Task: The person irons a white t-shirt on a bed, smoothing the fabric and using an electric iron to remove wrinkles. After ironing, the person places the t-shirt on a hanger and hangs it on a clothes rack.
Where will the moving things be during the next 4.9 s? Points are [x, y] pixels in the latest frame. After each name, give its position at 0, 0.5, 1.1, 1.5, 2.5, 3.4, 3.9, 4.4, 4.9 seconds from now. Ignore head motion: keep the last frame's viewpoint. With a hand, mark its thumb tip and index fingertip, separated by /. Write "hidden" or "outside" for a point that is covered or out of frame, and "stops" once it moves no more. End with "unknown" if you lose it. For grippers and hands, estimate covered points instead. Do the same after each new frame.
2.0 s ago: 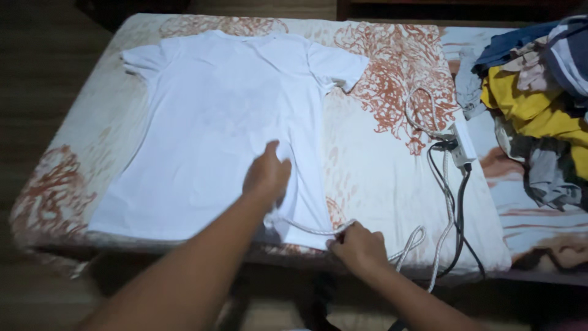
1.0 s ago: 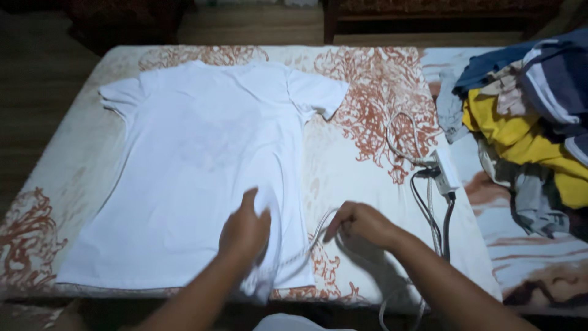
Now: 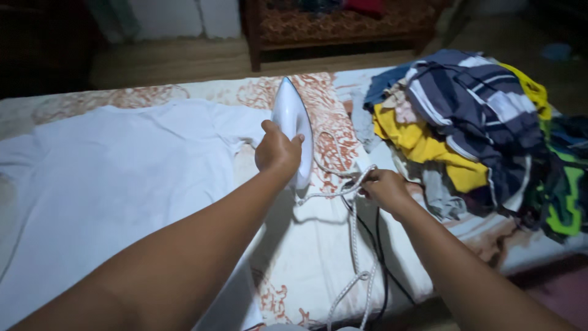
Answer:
white t-shirt: [119, 202] [119, 202] [119, 202] [109, 230] [91, 298] [99, 300] [69, 304] [63, 317] outside
white and blue electric iron: [292, 129] [295, 154] [293, 174] stops
left hand: [302, 137]/[272, 131] [313, 181]/[286, 164] [283, 219]/[262, 198] [216, 228]/[211, 226] outside outside outside outside outside
right hand: [362, 184]/[361, 186] [366, 198]/[370, 194] [320, 226]/[319, 222] [289, 244]/[290, 239] [269, 200]/[247, 191] outside [181, 290]/[195, 268] [216, 275]/[219, 283] [216, 289]/[236, 280]

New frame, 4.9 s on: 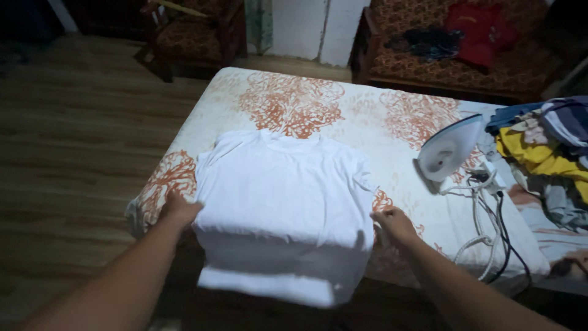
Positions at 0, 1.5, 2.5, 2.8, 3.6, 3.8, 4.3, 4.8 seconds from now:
white t-shirt: [285, 211] [297, 208] stops
purple wire hanger: hidden hidden hidden hidden outside outside [561, 98] [397, 121]
left hand: [200, 206]/[180, 199] outside outside outside outside outside [579, 76]/[582, 68] [412, 93]/[398, 101]
right hand: [372, 215]/[379, 218] outside outside outside outside outside outside [442, 116]/[430, 106]

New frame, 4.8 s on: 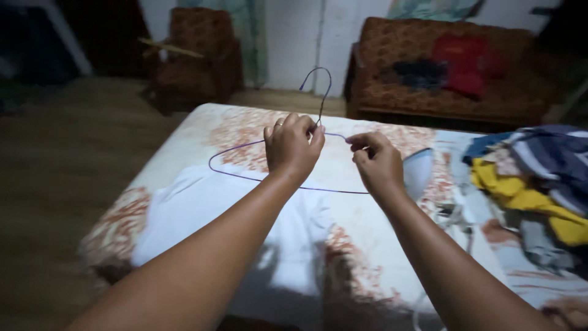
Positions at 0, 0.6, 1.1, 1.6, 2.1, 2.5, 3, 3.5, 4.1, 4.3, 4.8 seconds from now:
white t-shirt: [262, 244] [262, 244] [262, 244] [252, 247] [259, 240] [266, 254] [259, 241] [246, 229] [192, 217] [162, 211] outside
purple wire hanger: [314, 156] [205, 163] [212, 165] [226, 168] [261, 167] [270, 191] [280, 174] [269, 148] [148, 103] [102, 80] outside
left hand: [322, 128]/[312, 136] [212, 141]/[207, 140] [218, 143]/[216, 145] [234, 147]/[231, 149] [266, 156]/[262, 166] [243, 196]/[235, 200] [212, 179]/[216, 176] [177, 157]/[180, 155] [110, 117]/[86, 117] [41, 100]/[30, 105] outside
right hand: [361, 150]/[349, 141] [302, 191]/[299, 188] [292, 180]/[289, 176] [281, 179]/[288, 179] [279, 170]/[282, 172] [290, 193]/[290, 194] [299, 176]/[293, 176] [297, 158]/[285, 154] [205, 103]/[195, 99] [158, 83]/[146, 74] outside

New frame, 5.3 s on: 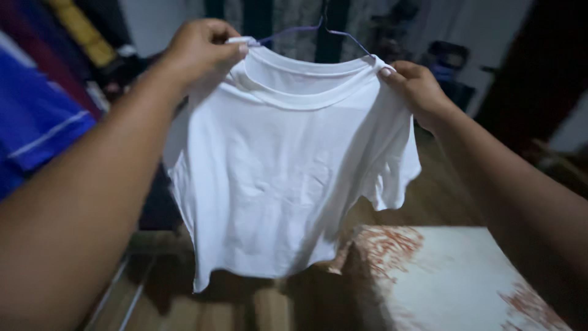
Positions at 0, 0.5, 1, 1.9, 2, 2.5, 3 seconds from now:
white t-shirt: [285, 170] [190, 198] [120, 196] outside outside outside outside
purple wire hanger: [320, 35] [182, 24] outside outside outside outside outside
left hand: [241, 49]/[236, 48] [38, 68]/[72, 86] outside outside outside outside outside
right hand: [382, 71]/[378, 78] [262, 54]/[260, 60] [163, 27]/[163, 32] outside/[0, 34] outside [17, 51]/[13, 38] [47, 64]/[54, 65]

